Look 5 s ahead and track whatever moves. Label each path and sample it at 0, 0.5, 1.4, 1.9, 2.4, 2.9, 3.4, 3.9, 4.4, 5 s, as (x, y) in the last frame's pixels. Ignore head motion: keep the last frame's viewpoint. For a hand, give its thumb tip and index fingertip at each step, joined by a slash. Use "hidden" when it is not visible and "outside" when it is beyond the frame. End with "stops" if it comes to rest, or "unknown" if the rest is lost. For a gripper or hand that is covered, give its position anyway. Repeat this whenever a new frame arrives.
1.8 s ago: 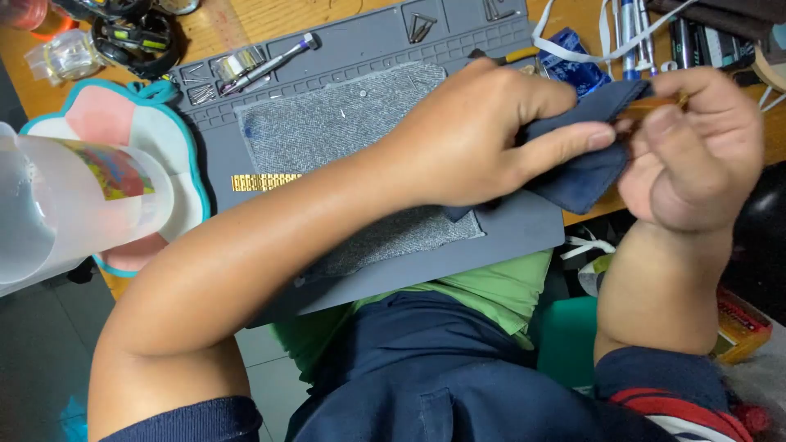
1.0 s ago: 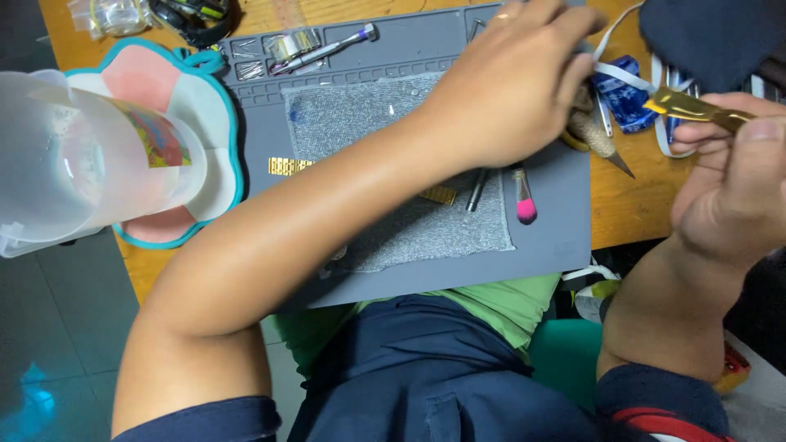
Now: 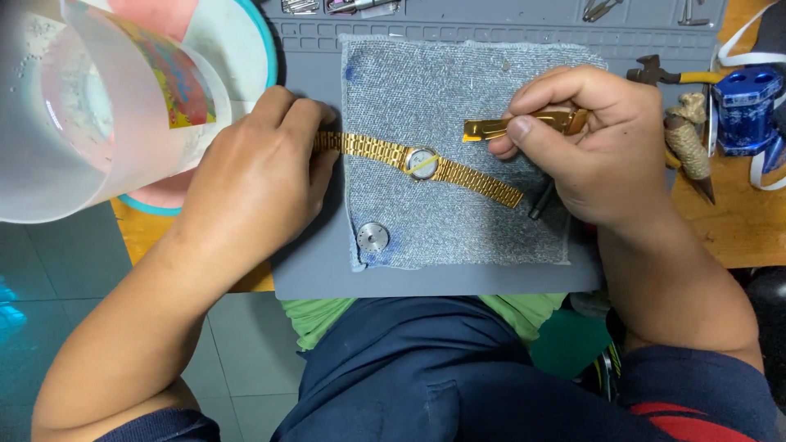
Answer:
gold folding watch clasp: (518, 125) (568, 101) (515, 150) (512, 157) (511, 160) (514, 146) (492, 150) (494, 151) (487, 145) (487, 148)
gold wristwatch: (422, 163) (423, 162) (447, 161) (447, 161) (445, 161) (443, 155) (437, 155) (438, 154) (449, 164) (447, 160)
left hand: (329, 150)/(321, 123) (356, 163)/(370, 160) (452, 165)/(471, 168) (469, 171)/(474, 171) (469, 168)/(476, 164) (464, 155)/(457, 163) (463, 158)/(456, 166) (464, 159)/(460, 166) (467, 162)/(441, 173) (467, 163)/(448, 176)
right hand: (511, 116)/(513, 113) (574, 84)/(584, 75) (518, 135)/(521, 117) (521, 147)/(518, 129) (519, 146)/(517, 131) (566, 131)/(564, 101) (505, 165)/(516, 124) (501, 178)/(512, 145) (616, 41)/(613, 35) (591, 67)/(602, 77)

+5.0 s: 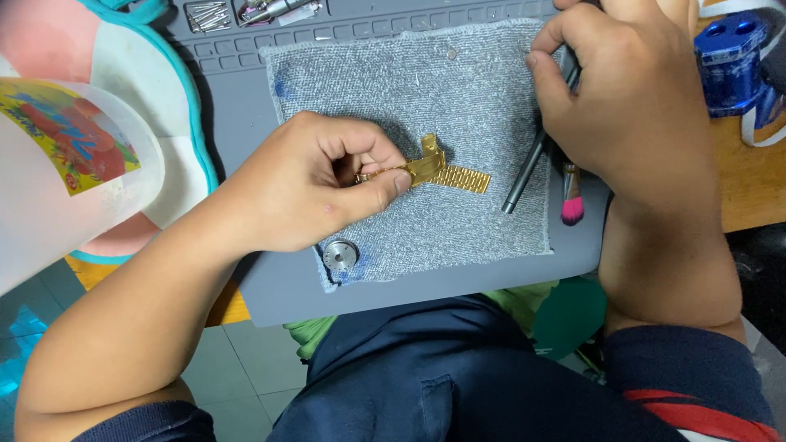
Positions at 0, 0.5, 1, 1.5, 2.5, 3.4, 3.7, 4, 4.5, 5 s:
gold folding watch clasp: (426, 162) (419, 162) (418, 159) (422, 161) (409, 150) (407, 147) (409, 148) (413, 146) (419, 149) (422, 154)
gold wristwatch: (395, 172) (387, 173) (388, 170) (388, 173) (388, 186) (385, 174) (384, 174) (383, 178) (385, 179) (368, 176)
left hand: (407, 181)/(387, 199) (400, 178)/(384, 197) (400, 173)/(387, 190) (410, 188)/(407, 191) (411, 206)/(404, 198) (407, 186)/(409, 191) (404, 185)/(407, 192) (400, 205)/(405, 165) (402, 204)/(415, 163) (391, 184)/(393, 168)
right hand: (539, 49)/(551, 59) (576, 38)/(589, 57) (505, 88)/(510, 70) (447, 157)/(448, 136) (431, 177)/(427, 155) (418, 194)/(405, 162) (402, 192)/(408, 158) (411, 196)/(413, 159) (407, 192)/(423, 172) (423, 170)/(420, 142)

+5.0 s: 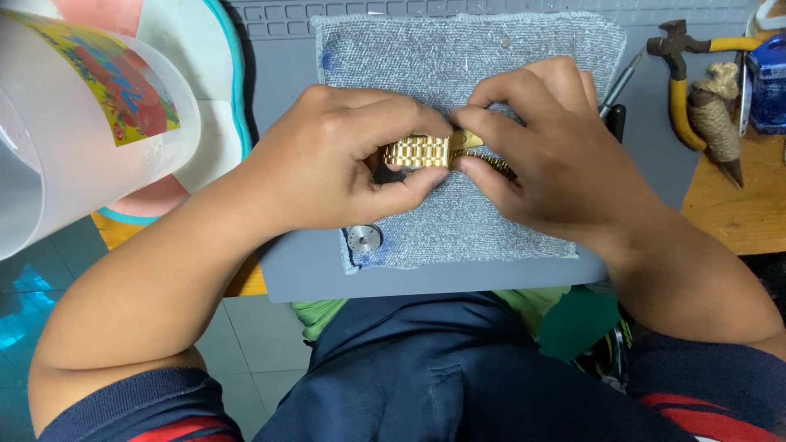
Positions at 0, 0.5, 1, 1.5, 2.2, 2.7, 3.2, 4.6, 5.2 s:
gold folding watch clasp: (465, 140) (464, 149) (507, 131) (486, 146) (486, 146) (482, 156) stops
gold wristwatch: (418, 155) (419, 154) (424, 151) (438, 150) (447, 149) (444, 153) stops
left hand: (440, 165)/(445, 148) (443, 167)/(446, 145) (444, 161)/(452, 141) (449, 155)/(463, 129) (458, 161)/(464, 127) (455, 168)/(466, 132) (453, 171)/(459, 133) (450, 169)/(452, 133) (448, 167)/(455, 137)
right hand: (463, 157)/(465, 127) (482, 147)/(466, 147) (544, 164)/(504, 139) (512, 143)/(483, 123) (505, 148)/(482, 120) (502, 153)/(478, 133) (503, 155)/(483, 134) (497, 160)/(500, 140) (499, 157)/(503, 138)

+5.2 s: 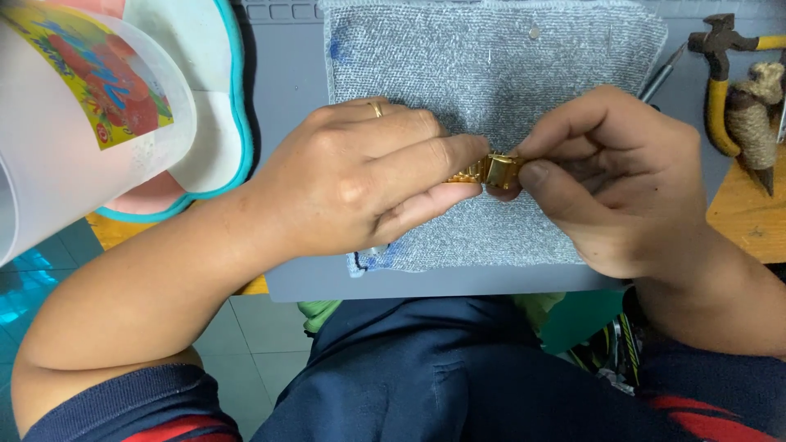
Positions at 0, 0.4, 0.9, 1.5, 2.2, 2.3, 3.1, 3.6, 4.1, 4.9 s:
gold wristwatch: (464, 176) (466, 177) (466, 177) (466, 172) (475, 173) (476, 174) (467, 169) (472, 175) (479, 181) (480, 182)
left hand: (472, 186)/(481, 151) (468, 184)/(483, 154) (473, 184)/(484, 155) (474, 189)/(486, 145) (485, 193)/(496, 142) (487, 195)/(497, 147) (482, 189)/(491, 158) (482, 193)/(481, 171) (489, 197)/(476, 177) (485, 198)/(490, 166)
right hand: (523, 169)/(529, 148) (525, 163)/(526, 146) (526, 164)/(519, 142) (534, 157)/(520, 141) (533, 156)/(518, 139) (530, 158)/(513, 143) (532, 157)/(514, 142) (524, 159)/(511, 144) (525, 171)/(510, 154) (528, 167)/(508, 150)

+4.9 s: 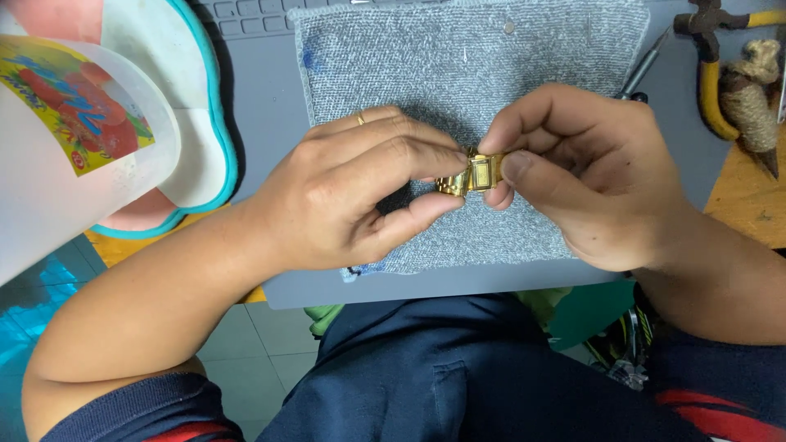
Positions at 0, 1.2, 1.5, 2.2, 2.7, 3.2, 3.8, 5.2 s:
gold folding watch clasp: (486, 171) (485, 179) (484, 180) (481, 181) (480, 182) (474, 187) (473, 166) (472, 120)
gold wristwatch: (451, 184) (439, 184) (441, 186) (439, 189) (438, 186) (429, 189) (445, 166) (422, 185)
left hand: (456, 201)/(460, 167) (453, 216)/(460, 159) (456, 212)/(460, 160) (450, 209)/(466, 157) (447, 205)/(461, 154) (457, 208)/(469, 182) (460, 199)/(473, 187) (443, 150)/(452, 163)
right hand: (506, 164)/(486, 148) (503, 168)/(489, 155) (499, 170)/(488, 156) (501, 171)/(487, 161) (501, 172)/(486, 162) (496, 173)/(479, 166) (504, 138)/(476, 141) (680, 109)/(647, 99)

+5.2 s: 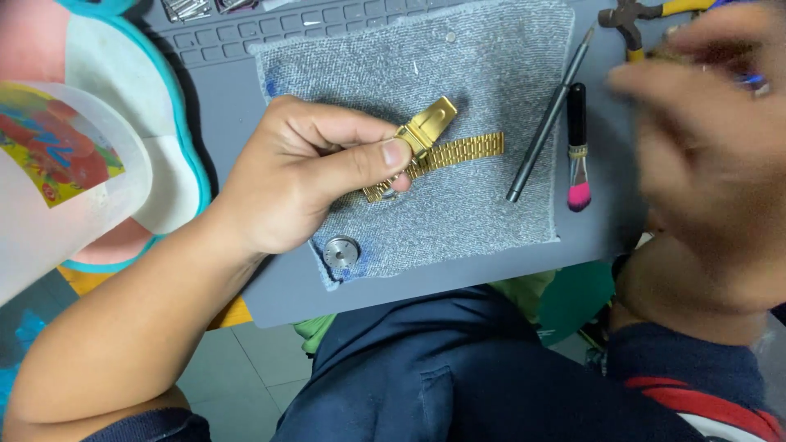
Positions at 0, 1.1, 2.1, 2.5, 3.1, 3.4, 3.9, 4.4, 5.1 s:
gold folding watch clasp: (427, 124) (402, 115) (422, 122) (425, 124) (420, 126) (419, 123) (416, 124) (412, 129) (412, 134)
gold wristwatch: (391, 187) (362, 193) (377, 186) (383, 187) (380, 189) (380, 190) (380, 194) stops
dark pen-shaped spring bar tool: (549, 119) (558, 92) (543, 94) (550, 94) (541, 96) (535, 94) (528, 94) (524, 87) (524, 84)
left hand: (405, 153)/(415, 164) (385, 143)/(397, 169) (398, 142)/(415, 152) (401, 143)/(416, 151) (400, 144)/(419, 148) (399, 141)/(419, 146) (396, 142)/(418, 143) (402, 144)/(420, 148) (404, 146)/(423, 153)
right hand: (609, 98)/(581, 92) (507, 125)/(534, 81) (459, 143)/(480, 115) (453, 139)/(479, 122) (452, 147)/(479, 116) (454, 138)/(473, 110) (445, 137)/(467, 109) (444, 135)/(464, 109) (443, 133)/(452, 113)

